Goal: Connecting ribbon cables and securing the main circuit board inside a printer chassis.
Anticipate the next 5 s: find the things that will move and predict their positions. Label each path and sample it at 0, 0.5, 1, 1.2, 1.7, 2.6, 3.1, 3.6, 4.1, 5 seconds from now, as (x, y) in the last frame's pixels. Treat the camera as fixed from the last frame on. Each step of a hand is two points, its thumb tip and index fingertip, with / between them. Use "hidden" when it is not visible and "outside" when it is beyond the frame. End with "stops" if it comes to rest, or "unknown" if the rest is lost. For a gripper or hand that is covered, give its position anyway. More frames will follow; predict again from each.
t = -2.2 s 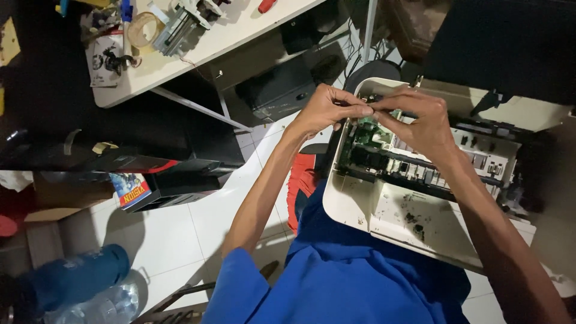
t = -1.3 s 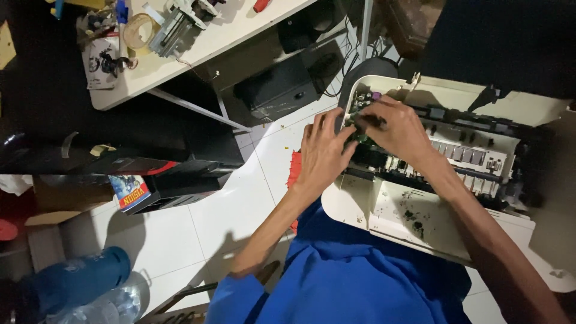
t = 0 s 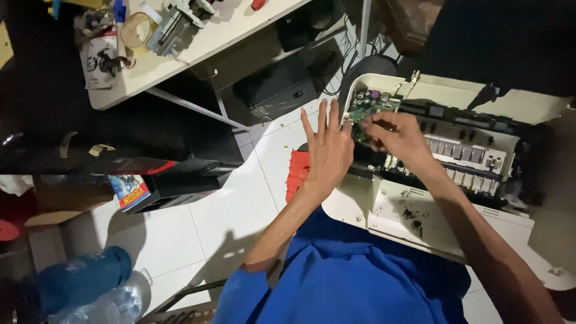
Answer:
thin cable with small connector: (358, 124) (357, 132) (356, 133) (356, 133) (358, 135) (360, 136) (356, 139) (356, 147) (358, 144) (353, 145)
left hand: (348, 136)/(348, 126) (349, 138)/(346, 133) (351, 137)/(347, 134) (352, 137)/(348, 134) (351, 135)/(350, 132) (351, 137)/(349, 134) (346, 142)/(348, 138) (348, 146)/(348, 142) (347, 148)/(347, 145) (349, 153)/(353, 147)
right hand: (366, 127)/(365, 125) (363, 134)/(359, 133) (360, 131)/(358, 131) (361, 130)/(359, 129) (364, 128)/(361, 127) (367, 127)/(365, 127) (364, 145)/(364, 139) (366, 164)/(366, 159) (364, 150)/(364, 145) (356, 139)/(349, 136)

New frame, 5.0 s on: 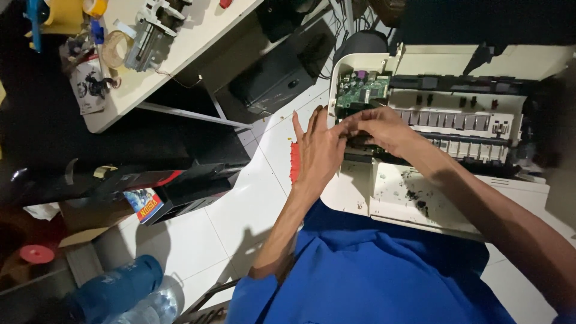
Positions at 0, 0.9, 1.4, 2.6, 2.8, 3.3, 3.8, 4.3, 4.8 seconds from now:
left hand: (343, 140)/(345, 133) (341, 155)/(338, 138) (342, 160)/(343, 144) (343, 164)/(341, 140) (344, 164)/(341, 140) (344, 165)/(342, 141) (340, 141)/(338, 126) (340, 128)/(339, 124) (338, 128)/(339, 124)
right hand: (350, 123)/(343, 121) (340, 129)/(342, 122) (346, 125)/(343, 119) (341, 128)/(342, 121) (342, 127)/(342, 121) (339, 129)/(343, 123) (342, 122)/(340, 118) (350, 120)/(343, 119) (358, 120)/(351, 118)

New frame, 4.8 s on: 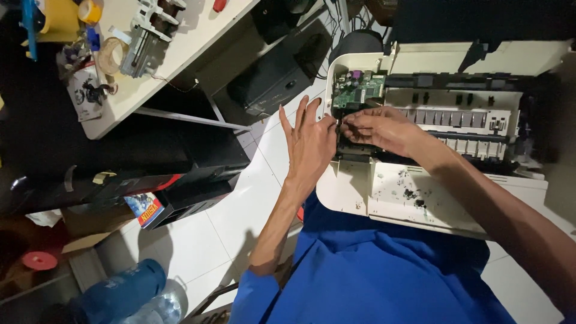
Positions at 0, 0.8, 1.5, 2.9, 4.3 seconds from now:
left hand: (333, 128)/(334, 125) (334, 128)/(334, 124) (334, 129)/(335, 125) (333, 121)/(333, 115) (341, 159)/(327, 139)
right hand: (353, 120)/(346, 118) (404, 99)/(385, 110) (440, 73)/(383, 97) (343, 122)/(342, 113) (347, 113)/(341, 113)

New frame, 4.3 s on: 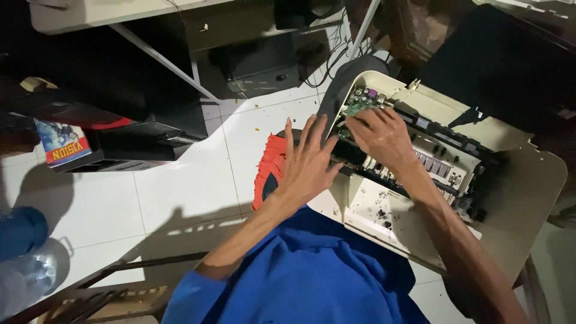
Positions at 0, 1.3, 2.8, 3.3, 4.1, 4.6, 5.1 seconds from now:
left hand: (339, 163)/(334, 140) (339, 131)/(339, 127) (339, 130)/(336, 129) (345, 131)/(342, 130) (353, 113)/(357, 109) (349, 114)/(350, 116) (345, 124)/(351, 111)
right hand: (354, 124)/(349, 122) (355, 124)/(356, 127) (357, 124)/(356, 119) (346, 136)/(347, 130) (344, 129)/(344, 125) (345, 127)/(345, 124) (348, 134)/(349, 128)

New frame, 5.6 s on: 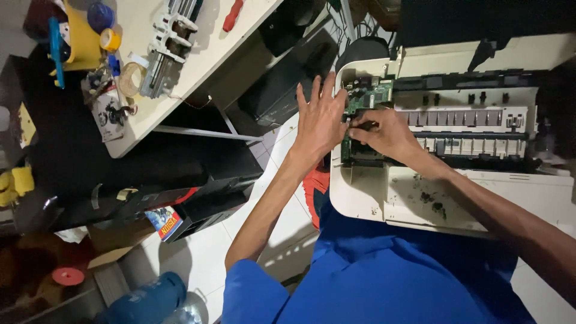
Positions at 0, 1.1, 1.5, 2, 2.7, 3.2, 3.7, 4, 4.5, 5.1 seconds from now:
right hand: (350, 130)/(354, 124) (350, 122)/(349, 118) (352, 123)/(351, 119) (351, 123)/(350, 121) (352, 121)/(351, 118) (352, 122)/(352, 118) (353, 123)/(352, 117) (353, 124)/(352, 116) (352, 122)/(351, 117) (357, 121)/(355, 113)

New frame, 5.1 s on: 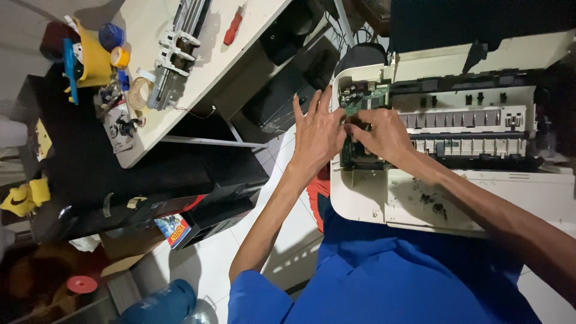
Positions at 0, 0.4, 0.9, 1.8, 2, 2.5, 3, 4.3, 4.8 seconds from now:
left hand: (340, 128)/(341, 119) (339, 131)/(342, 118) (341, 129)/(342, 119) (341, 129)/(343, 117) (342, 128)/(343, 116) (340, 130)/(345, 115) (339, 133)/(345, 117) (382, 165)/(384, 149) (350, 144)/(362, 138)
right hand: (355, 127)/(353, 118) (353, 127)/(355, 129) (363, 136)/(362, 127) (354, 135)/(363, 134) (353, 135)/(360, 133) (353, 133)/(356, 131) (349, 131)/(364, 141) (355, 118)/(366, 118) (350, 129)/(348, 126)

